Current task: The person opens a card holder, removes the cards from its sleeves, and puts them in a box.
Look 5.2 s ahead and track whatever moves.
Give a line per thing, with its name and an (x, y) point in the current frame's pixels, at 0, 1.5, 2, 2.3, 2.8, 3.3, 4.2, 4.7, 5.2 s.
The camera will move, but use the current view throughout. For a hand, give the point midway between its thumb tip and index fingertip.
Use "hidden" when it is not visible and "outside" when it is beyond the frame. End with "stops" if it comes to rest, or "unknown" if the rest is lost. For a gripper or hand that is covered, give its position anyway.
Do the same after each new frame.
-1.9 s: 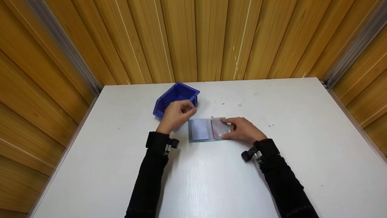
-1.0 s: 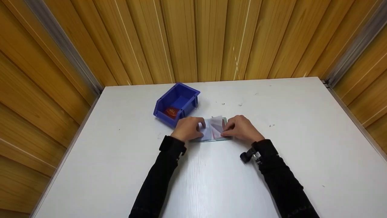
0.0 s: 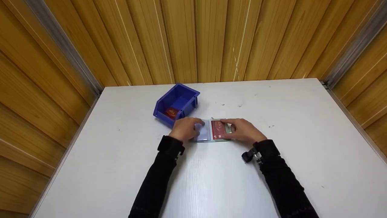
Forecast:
red card: (219, 130) (215, 130) (210, 128) (210, 128) (207, 127) (205, 121) (170, 108) (172, 113) (172, 113)
left hand: (204, 131) (212, 133) (207, 132) (206, 132) (204, 130) (200, 123) (173, 111) (173, 117) (176, 109)

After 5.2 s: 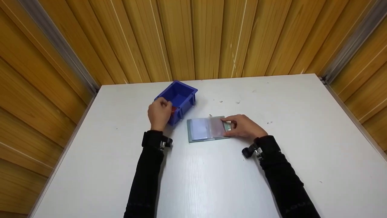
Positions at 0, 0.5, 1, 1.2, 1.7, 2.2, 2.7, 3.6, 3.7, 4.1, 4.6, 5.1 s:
left hand: (174, 107) (204, 130) (204, 133) (204, 133) (205, 122) (199, 122) (199, 123) (213, 129) (214, 130) (216, 129) (215, 127) (213, 132)
right hand: (226, 129) (225, 129) (224, 132) (225, 135) (217, 132) (217, 130) (224, 129) stops

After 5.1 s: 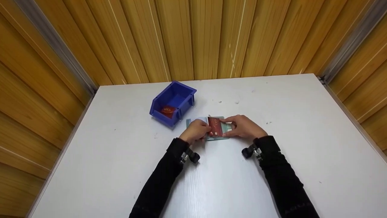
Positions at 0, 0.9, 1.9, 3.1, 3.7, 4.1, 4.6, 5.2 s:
red card: (215, 127) (166, 96) (169, 110) stops
left hand: (212, 133) (168, 102) (170, 115) (205, 135) (205, 133) (205, 126) (201, 123) (200, 123)
right hand: (225, 130) (225, 130) (225, 130) (224, 135) (221, 131) (214, 126) (210, 126) (216, 128)

